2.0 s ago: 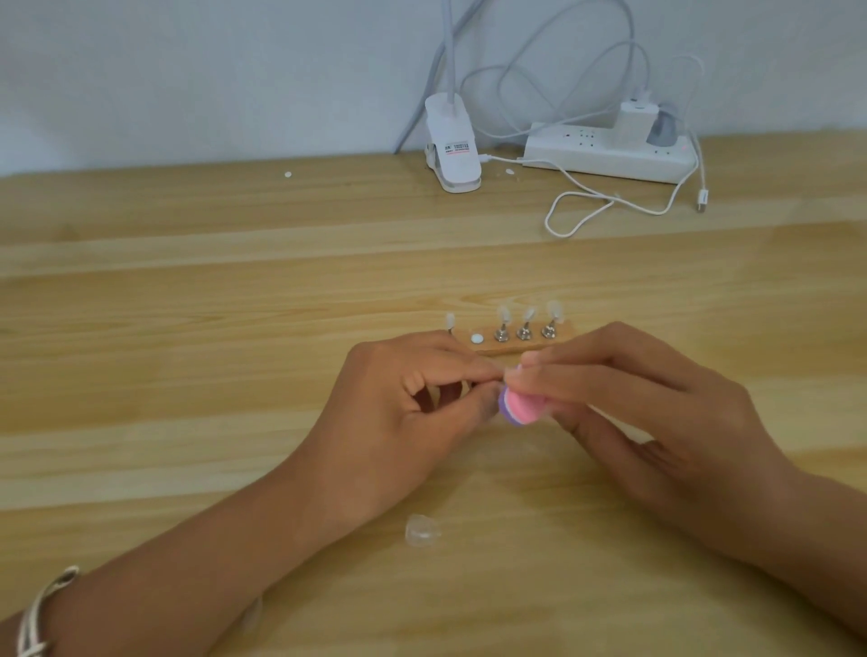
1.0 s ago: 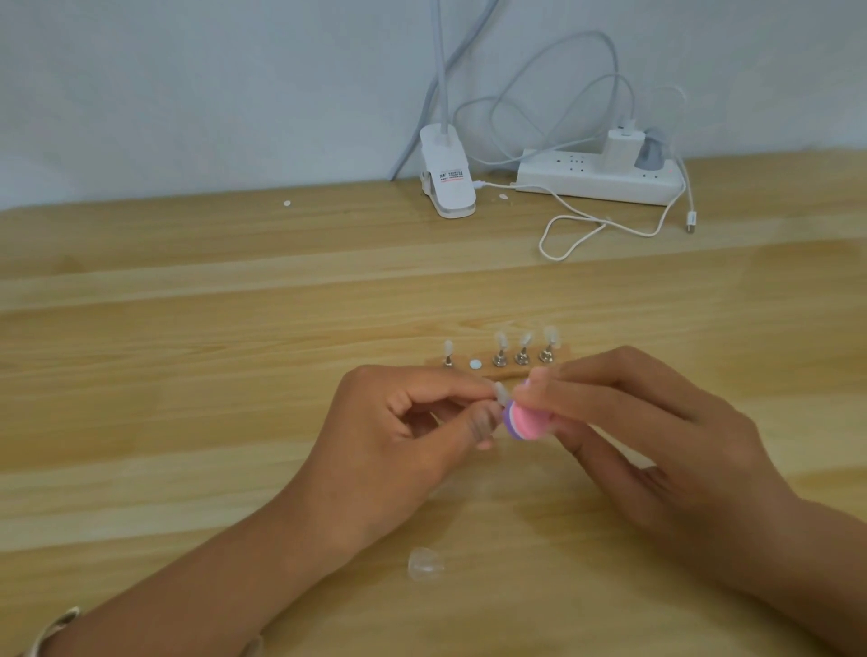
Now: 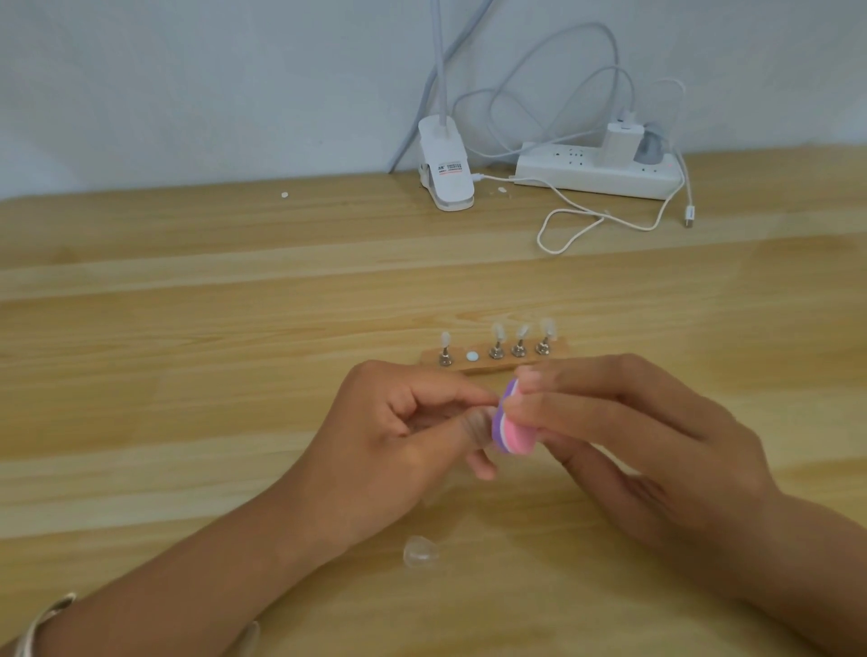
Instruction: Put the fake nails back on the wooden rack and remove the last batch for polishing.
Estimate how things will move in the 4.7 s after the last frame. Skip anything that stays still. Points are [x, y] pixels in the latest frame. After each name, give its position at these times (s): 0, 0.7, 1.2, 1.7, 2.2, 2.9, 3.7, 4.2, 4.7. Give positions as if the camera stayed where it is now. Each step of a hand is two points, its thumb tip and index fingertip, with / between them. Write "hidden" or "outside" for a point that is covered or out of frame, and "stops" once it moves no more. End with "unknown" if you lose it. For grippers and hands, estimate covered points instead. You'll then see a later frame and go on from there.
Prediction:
pink and purple nail buffer: [516, 423] [518, 417] [516, 420] [516, 423] [551, 371] [525, 393] [524, 403] [529, 393] [541, 383]
clear fake nail on metal holder: [494, 410] [496, 408] [497, 406] [497, 402] [501, 406] [501, 399] [501, 400] [504, 388] [504, 387]
left hand: [504, 414]/[525, 415] [508, 412]/[531, 431] [496, 402]/[514, 441] [490, 396]/[486, 449] [489, 388]/[488, 444] [503, 405]/[518, 400] [501, 397]/[519, 392] [499, 397]/[516, 397] [500, 396]/[513, 396]
right hand: [549, 401]/[523, 377] [555, 397]/[521, 370] [548, 408]/[507, 383] [547, 409]/[496, 395] [580, 365]/[555, 341] [560, 392]/[521, 359] [562, 389]/[521, 368] [566, 383]/[529, 364] [578, 372]/[544, 349]

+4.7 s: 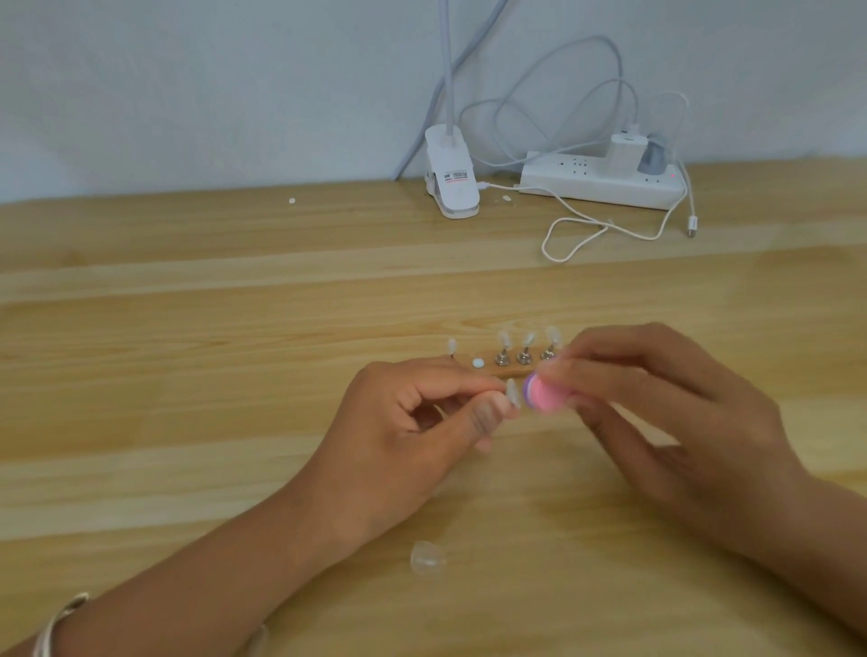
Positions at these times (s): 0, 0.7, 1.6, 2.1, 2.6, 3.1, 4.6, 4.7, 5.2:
pink and purple nail buffer: [547, 390] [524, 419] [513, 433] [512, 444] [525, 412] [555, 369] [515, 434] [518, 430] [517, 439]
left hand: [508, 404]/[519, 404] [520, 406]/[527, 400] [518, 414]/[530, 397] [509, 409]/[528, 398] [512, 401]/[525, 393] [504, 400]/[525, 408] [500, 402]/[497, 456] [501, 400]/[499, 458] [521, 410]/[506, 458]
right hand: [584, 380]/[551, 357] [557, 403]/[531, 375] [553, 405]/[520, 384] [560, 410]/[510, 406] [560, 398]/[526, 372] [587, 360]/[560, 340] [556, 405]/[516, 388] [562, 402]/[519, 383] [555, 407]/[519, 387]

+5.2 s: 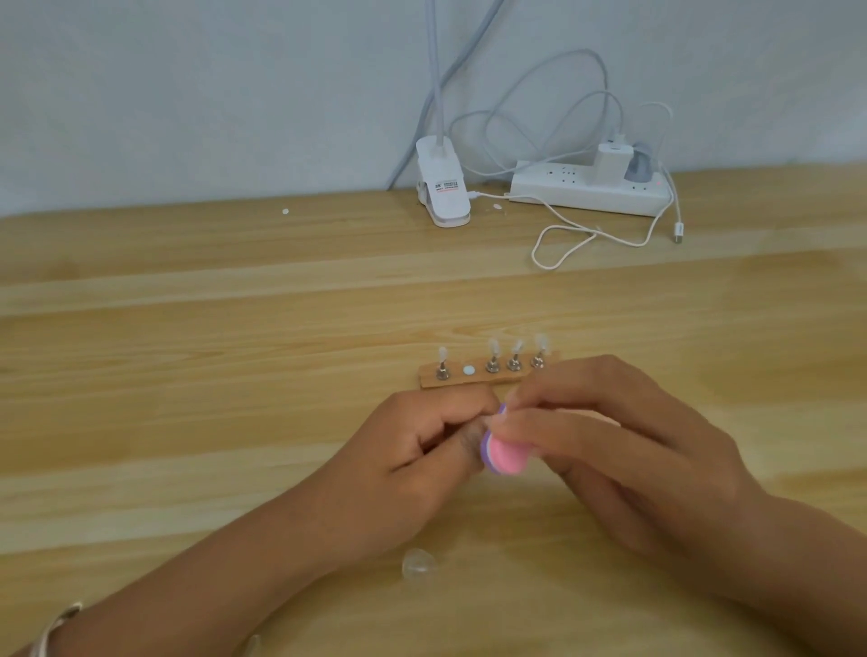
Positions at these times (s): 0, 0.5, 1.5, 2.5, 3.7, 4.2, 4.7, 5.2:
pink and purple nail buffer: [505, 446] [512, 445] [523, 418] [510, 434] [526, 409] [527, 415] [507, 433] [499, 434]
left hand: [508, 417]/[494, 465] [504, 412]/[497, 460] [496, 394]/[486, 446] [498, 405]/[493, 453] [501, 406]/[510, 447] [508, 410]/[515, 452] [495, 401]/[515, 444] [498, 398]/[498, 447]
right hand: [542, 414]/[506, 394] [546, 412]/[505, 399] [550, 401]/[512, 383] [539, 414]/[507, 395] [559, 392]/[523, 374] [558, 390]/[521, 378] [541, 405]/[493, 398] [531, 406]/[493, 388]

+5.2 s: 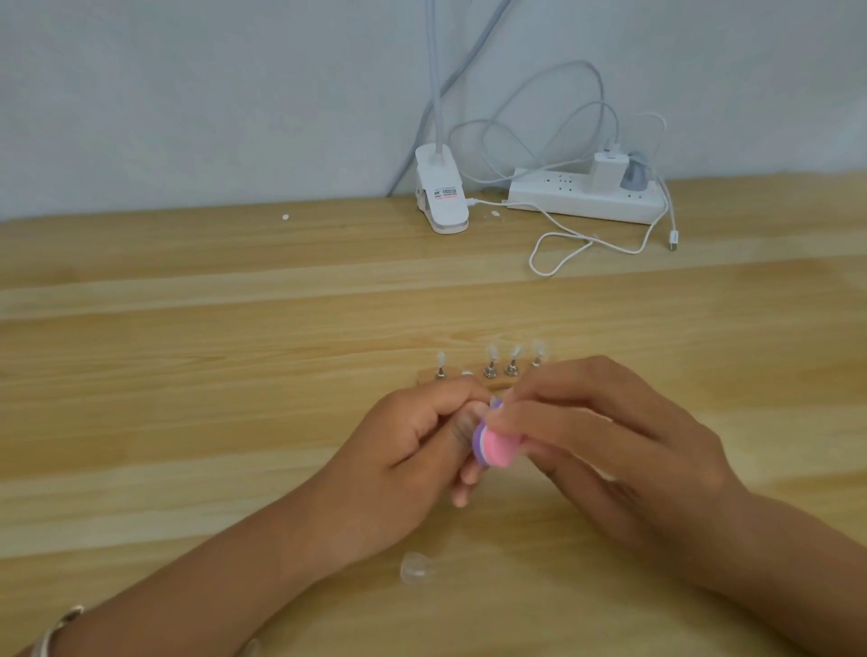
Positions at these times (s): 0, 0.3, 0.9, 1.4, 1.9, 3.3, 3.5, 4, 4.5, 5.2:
pink and purple nail buffer: [497, 439] [502, 440] [514, 407] [492, 446] [511, 427] [519, 421] [510, 450] [513, 453] [503, 454] [522, 418]
left hand: [496, 404]/[496, 452] [491, 403]/[494, 453] [491, 403]/[492, 457] [490, 405]/[491, 460] [509, 419]/[506, 462] [503, 424]/[509, 465] [495, 414]/[523, 455] [498, 413]/[503, 455] [499, 414]/[500, 457] [509, 431]/[509, 465]
right hand: [529, 412]/[492, 394] [529, 418]/[500, 399] [537, 400]/[513, 379] [526, 423]/[490, 412] [541, 408]/[509, 390] [545, 411]/[517, 384] [538, 430]/[505, 411] [538, 434]/[511, 400] [535, 430]/[503, 405] [551, 405]/[518, 383]

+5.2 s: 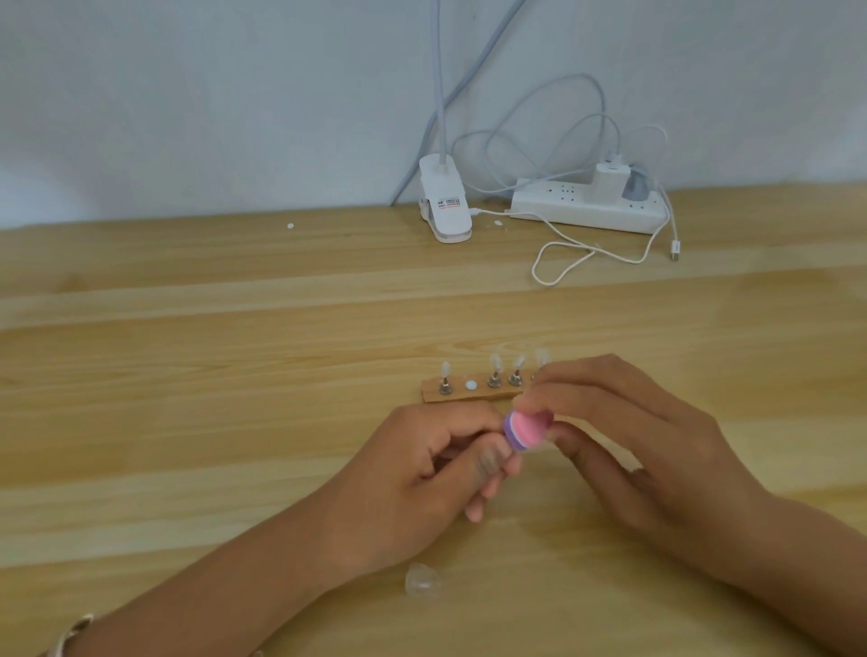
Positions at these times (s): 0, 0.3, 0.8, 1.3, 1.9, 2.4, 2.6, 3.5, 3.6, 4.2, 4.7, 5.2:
pink and purple nail buffer: [527, 428] [528, 438] [532, 419] [509, 457] [506, 458] [540, 416] [536, 424] [545, 404] [573, 367] [560, 397] [555, 403] [556, 407]
clear fake nail on metal holder: [505, 426] [506, 427] [507, 428] [501, 427] [502, 426] [506, 430] [510, 437] [510, 437] [477, 374] [480, 364] [471, 374] [471, 377]
left hand: [514, 441]/[514, 475] [507, 440]/[513, 472] [509, 419]/[510, 466] [507, 420]/[504, 474] [505, 423]/[504, 473] [508, 426]/[500, 474] [510, 434]/[505, 482] [507, 430]/[517, 477] [479, 374]/[495, 415] [500, 374]/[501, 358] [495, 389]/[486, 373] [511, 377]/[513, 370]
right hand: [555, 415]/[522, 393] [558, 424]/[525, 403] [560, 413]/[530, 392] [542, 441]/[514, 417] [532, 454]/[506, 425] [559, 403]/[546, 397] [560, 413]/[538, 399] [567, 399]/[546, 384] [585, 375]/[573, 357] [579, 399]/[560, 374] [573, 404]/[554, 379] [575, 410]/[552, 387]

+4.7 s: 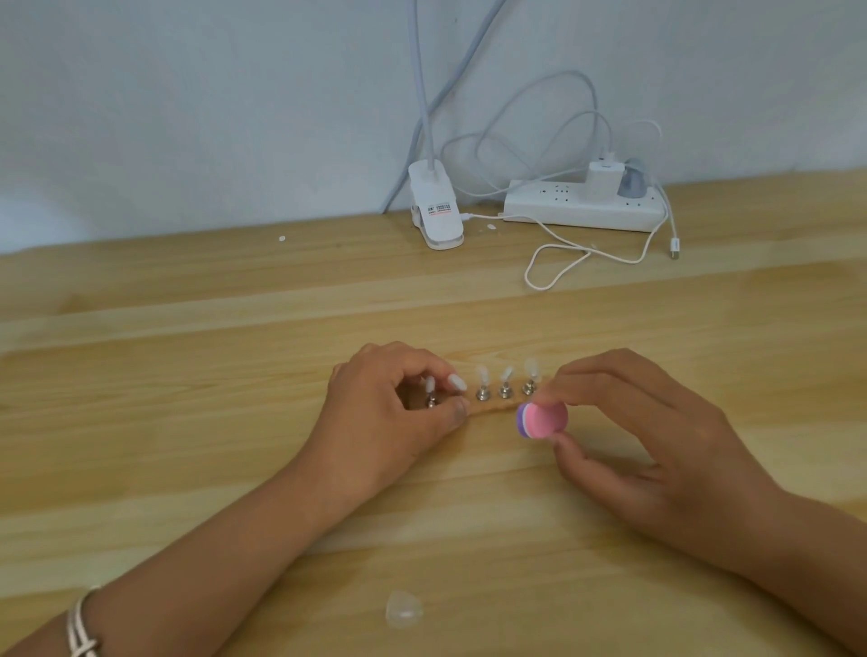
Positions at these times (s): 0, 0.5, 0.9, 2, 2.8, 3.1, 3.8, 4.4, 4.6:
pink and purple nail buffer: [542, 419] [543, 422] [568, 386] [497, 465] [504, 471] [513, 455] [494, 482] [505, 466] [503, 462]
clear fake nail on metal holder: [484, 385] [487, 390] [497, 443] [472, 462] [479, 464] [486, 452] [482, 442] [485, 448] [479, 454]
left hand: [482, 403]/[471, 388] [499, 390]/[500, 384] [515, 461]/[521, 445] [508, 475]/[516, 494] [499, 469]/[516, 459] [493, 463]/[512, 460] [479, 450]/[507, 456] [490, 454]/[521, 452] [490, 459]/[516, 472]
right hand: [560, 419]/[541, 392] [563, 426]/[540, 401] [572, 402]/[571, 385] [533, 440]/[497, 420] [536, 444]/[496, 424] [541, 436]/[499, 420] [527, 450]/[494, 432] [538, 449]/[506, 427] [532, 441]/[505, 419]

